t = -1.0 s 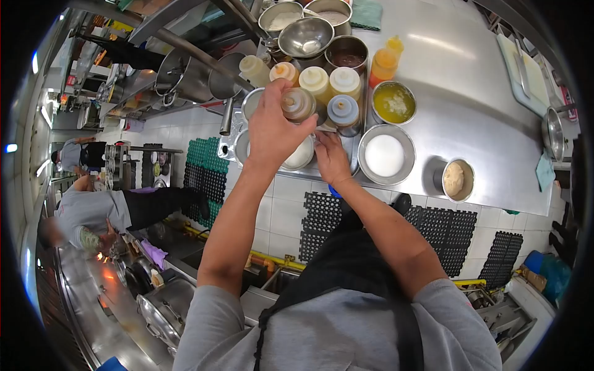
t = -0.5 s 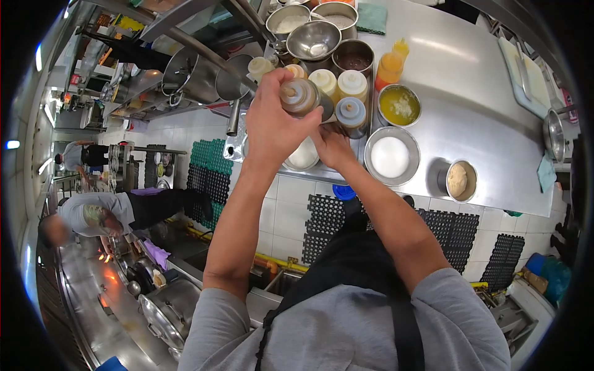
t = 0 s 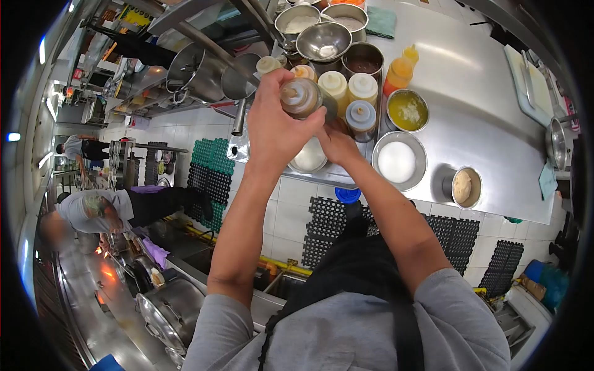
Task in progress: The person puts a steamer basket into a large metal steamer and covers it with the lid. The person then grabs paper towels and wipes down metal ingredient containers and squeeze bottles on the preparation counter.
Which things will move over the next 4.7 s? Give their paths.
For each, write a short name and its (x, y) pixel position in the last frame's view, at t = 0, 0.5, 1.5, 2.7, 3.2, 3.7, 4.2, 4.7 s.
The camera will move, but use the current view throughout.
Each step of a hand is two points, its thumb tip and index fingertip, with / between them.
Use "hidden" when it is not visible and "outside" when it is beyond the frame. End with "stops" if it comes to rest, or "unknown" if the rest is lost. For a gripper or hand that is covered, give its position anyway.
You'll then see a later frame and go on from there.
squeeze bottle of brown sauce: (302, 98) (316, 105) hidden (324, 116) stops
dark sauce squeeze bottle with bluish cap: (361, 119) (361, 119) (361, 119) (254, 236) (250, 248) (252, 247) (259, 244) (266, 243)
white paper towel: (338, 135) (340, 142) (322, 187) (347, 116) (358, 120) (355, 111) (315, 182) (360, 114)
left hand: (319, 109)/(287, 77) (328, 118)/(305, 85) (367, 132)/(352, 89) (263, 245)/(235, 225) (255, 257)/(229, 242) (257, 254)/(232, 239) (263, 253)/(238, 237) (270, 253)/(246, 234)
right hand: (316, 125)/(322, 128) (319, 154)/(336, 150) (337, 197)/(332, 189) (355, 144)/(351, 127) (360, 135)/(364, 130) (353, 131)/(357, 129) (329, 190)/(329, 185) (360, 138)/(363, 138)

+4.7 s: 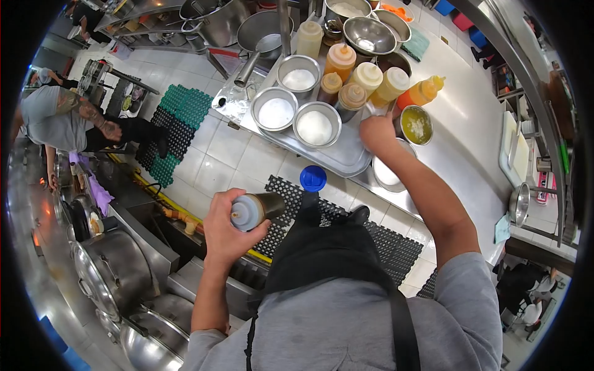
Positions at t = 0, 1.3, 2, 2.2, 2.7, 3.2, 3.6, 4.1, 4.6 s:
dark sauce squeeze bottle with bluish cap: (255, 210) (389, 116) (382, 117) stops
white paper towel: (375, 111) (387, 262) (400, 270) (424, 248) (422, 257) (361, 200) (352, 214) (318, 204) hidden
metal container of beige paste: (442, 206) (442, 206) (442, 206) (442, 206) (430, 230) (359, 158) (356, 149) stops
left hand: (262, 221)/(241, 194) (398, 133)/(395, 100) (407, 104)/(409, 86) (432, 109)/(430, 97) (341, 227)/(341, 225) (314, 140)/(312, 150) (324, 178)/(318, 175) (319, 189)/(329, 198) (353, 219)/(351, 196)
right hand: (367, 132)/(368, 133) (389, 252)/(390, 253) (403, 258)/(401, 261) (435, 234)/(426, 239) (430, 240)/(423, 241) (367, 175)/(362, 177) (356, 177)/(343, 191) (332, 193)/(316, 226) (358, 199)/(328, 213)

